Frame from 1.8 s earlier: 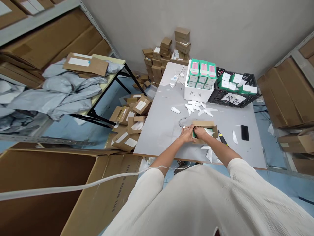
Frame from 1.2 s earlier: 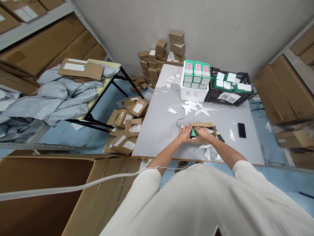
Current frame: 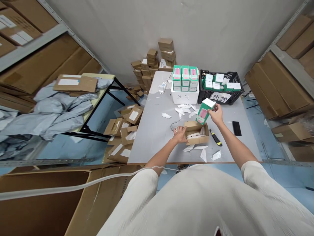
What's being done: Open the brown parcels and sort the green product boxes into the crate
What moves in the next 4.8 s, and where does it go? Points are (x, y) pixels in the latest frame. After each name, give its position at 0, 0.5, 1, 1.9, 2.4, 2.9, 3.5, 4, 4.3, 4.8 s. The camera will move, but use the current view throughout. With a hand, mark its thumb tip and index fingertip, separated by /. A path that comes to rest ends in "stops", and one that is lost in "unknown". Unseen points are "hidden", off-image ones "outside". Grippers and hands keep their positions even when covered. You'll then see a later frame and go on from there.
open brown cardboard parcel box: (196, 132) (192, 131) (192, 130) (177, 120) (169, 119) stops
green and white product box: (205, 111) (209, 121) (210, 124) (209, 124) (209, 124) (208, 124) (201, 128) (198, 129) stops
left hand: (188, 143)/(187, 127) (183, 141)/(183, 126) (183, 139)/(180, 123) (164, 123)/(164, 122) (162, 124)/(161, 119) (193, 125)/(194, 119) (199, 132)/(198, 125) (201, 135)/(198, 124) (198, 134)/(198, 124) (197, 134)/(197, 122)
right hand: (208, 110)/(212, 105) (210, 121)/(214, 118) (210, 125)/(213, 118) (188, 120)/(188, 119) (182, 123)/(182, 120) (208, 123)/(209, 117) (203, 131)/(202, 122) (202, 130)/(201, 128) (201, 132)/(201, 124) (202, 132)/(199, 127)

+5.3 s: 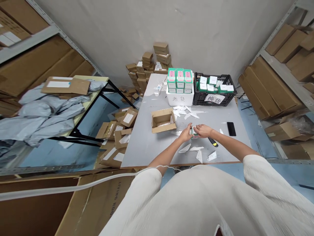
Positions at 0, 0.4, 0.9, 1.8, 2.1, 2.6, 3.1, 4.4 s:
light green bottle with silver cap: hidden hidden hidden (194, 130) (194, 130) (196, 126) (200, 117) (194, 117)
left hand: (193, 136)/(193, 123) (194, 136)/(194, 123) (193, 135)/(198, 128) (193, 136)/(193, 130) (193, 136)/(194, 127) (193, 133)/(193, 122) (191, 132)/(192, 122) (194, 122)/(192, 115)
right hand: (197, 134)/(194, 130) (199, 124)/(197, 121) (202, 128)/(199, 124) (195, 133)/(196, 129) (195, 132)/(195, 128) (199, 124)/(200, 119) (206, 115)/(209, 110) (197, 118)/(195, 115)

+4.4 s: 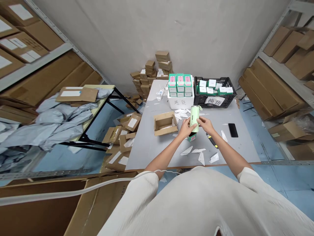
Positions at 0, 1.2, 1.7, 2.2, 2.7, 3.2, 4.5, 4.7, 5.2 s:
light green bottle with silver cap: (194, 119) (192, 119) (192, 121) (190, 118) (193, 121) (194, 121) (193, 132) (192, 132) hidden
left hand: (195, 124)/(192, 117) (191, 118)/(191, 117) (190, 116)/(194, 120) unknown
right hand: (197, 120)/(196, 117) (196, 121)/(197, 117) (195, 118)/(195, 116) (195, 119)/(194, 117) (191, 124)/(191, 112) (194, 120)/(197, 110) (197, 127)/(196, 123) (197, 129)/(197, 126) (197, 135)/(195, 130)

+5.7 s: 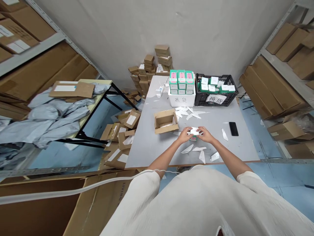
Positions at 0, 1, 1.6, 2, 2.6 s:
green and white product box: (194, 133) (204, 124) (235, 87) (235, 78) (232, 77)
left hand: (193, 135)/(193, 129) (199, 130)/(201, 123) (225, 112)/(225, 103) (224, 112)/(224, 106) (223, 113)/(224, 109)
right hand: (198, 136)/(197, 132) (207, 129)/(207, 125) (237, 96)/(236, 91) (233, 82)/(233, 78) (231, 81)/(231, 77)

